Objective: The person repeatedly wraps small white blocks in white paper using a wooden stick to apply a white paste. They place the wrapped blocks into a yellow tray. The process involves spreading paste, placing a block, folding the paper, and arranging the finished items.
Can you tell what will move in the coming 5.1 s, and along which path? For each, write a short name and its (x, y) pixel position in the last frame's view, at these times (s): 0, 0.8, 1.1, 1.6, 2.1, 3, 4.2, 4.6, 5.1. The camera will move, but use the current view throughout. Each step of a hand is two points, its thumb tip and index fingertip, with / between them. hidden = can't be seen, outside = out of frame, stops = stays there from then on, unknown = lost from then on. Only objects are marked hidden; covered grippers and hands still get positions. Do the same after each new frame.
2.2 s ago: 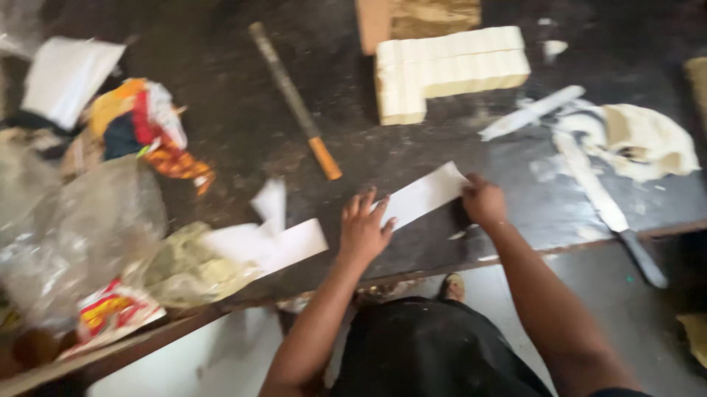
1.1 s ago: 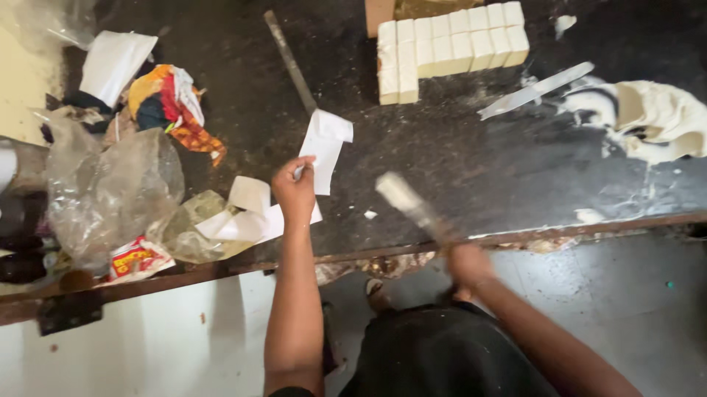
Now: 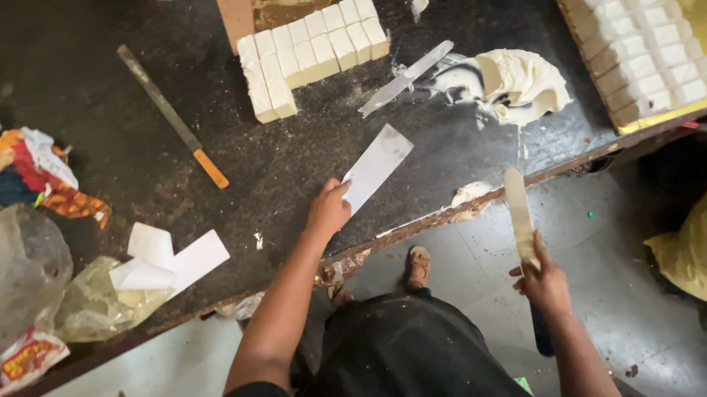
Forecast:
white paper strip: (372, 169) (379, 188) (376, 182) (377, 183) (380, 184) (370, 189) stops
black-handled icing spatula: (528, 256) (482, 187) (446, 180) (372, 235) (380, 229) (491, 153) stops
small white cake block: (283, 101) (283, 101) (283, 101) (283, 101) (283, 101) (283, 101) (422, 150) (419, 157) (409, 164)
left hand: (344, 201)/(350, 184) (354, 210)/(354, 196) (345, 214)/(344, 203) (340, 216)/(340, 215) (341, 218)/(338, 219) (325, 219)/(306, 182) (334, 211)/(313, 174) stops
right hand: (527, 272)/(532, 239) (486, 204)/(486, 184) (460, 201)/(454, 179) (384, 260)/(385, 236) (391, 250)/(393, 227) (302, 143)/(314, 105) (426, 158)/(448, 121) (422, 164)/(442, 152) (406, 174)/(431, 155)

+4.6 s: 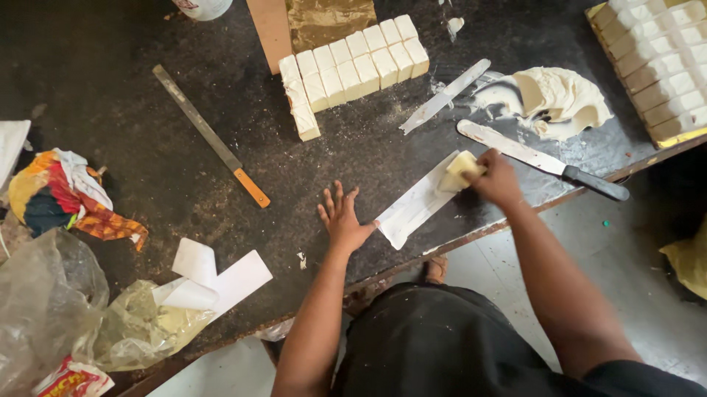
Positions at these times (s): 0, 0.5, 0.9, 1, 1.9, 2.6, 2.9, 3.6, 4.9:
white paper strip: (421, 201) (421, 201) (421, 201) (421, 201) (421, 201) (421, 201) (423, 198) (426, 200) (398, 207)
small white cake block: (463, 168) (455, 174) (456, 171) (456, 172) (464, 168) (464, 169) (463, 168) (463, 168) (423, 193)
left hand: (378, 224)/(355, 188) (379, 223)/(355, 186) (379, 222)/(356, 187) (379, 222)/(356, 186) (377, 222)/(355, 186) (376, 224)/(361, 195) (378, 217)/(374, 218) (387, 220)/(379, 221) (367, 214)/(365, 206)
right hand: (464, 174)/(481, 162) (448, 185)/(471, 165) (460, 175)/(480, 154) (452, 174)/(472, 147) (460, 177)/(480, 158) (464, 171)/(479, 164) (463, 169)/(476, 162) (460, 171)/(472, 164) (418, 206)/(436, 180)

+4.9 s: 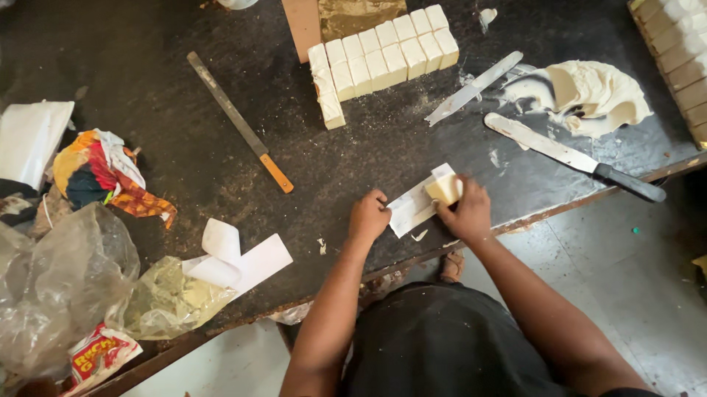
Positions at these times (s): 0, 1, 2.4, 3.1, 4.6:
white paper strip: (418, 203) (416, 210) outside outside hidden
small white cake block: (444, 190) (417, 204) outside outside outside
left hand: (386, 209)/(384, 200) (392, 213)/(380, 193) (555, 173)/(526, 145) (605, 141)/(572, 116) (215, 251)/(205, 251)
right hand: (438, 202)/(458, 177) (438, 205)/(444, 195) outside outside (245, 154)/(254, 163)

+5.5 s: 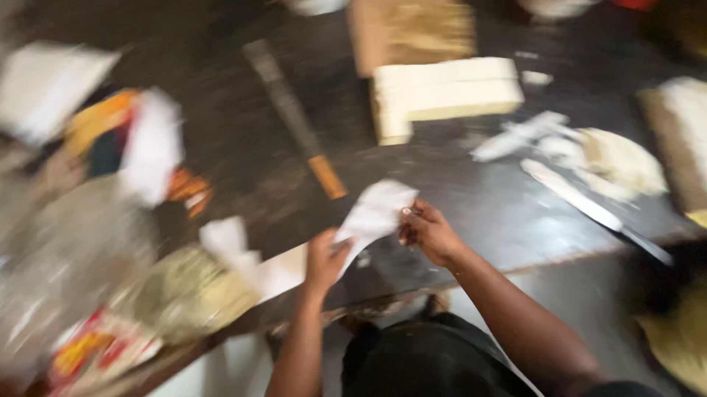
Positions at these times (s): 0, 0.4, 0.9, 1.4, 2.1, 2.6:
black-handled icing spatula: (594, 211) (623, 245) (610, 261) (450, 327) (616, 370) (571, 310)
white paper strip: (370, 217) (395, 262) (441, 288) (383, 274) (523, 236) (510, 233)
left hand: (355, 238)/(351, 237) (405, 252)/(396, 238) (446, 273)/(437, 264) (384, 266)/(382, 255) (507, 233)/(507, 227) (497, 245)/(497, 217)
right hand: (411, 213)/(410, 210) (647, 271)/(652, 254) (624, 293)/(628, 252) (468, 349)/(454, 316) outside/(631, 369) (587, 327)/(575, 302)

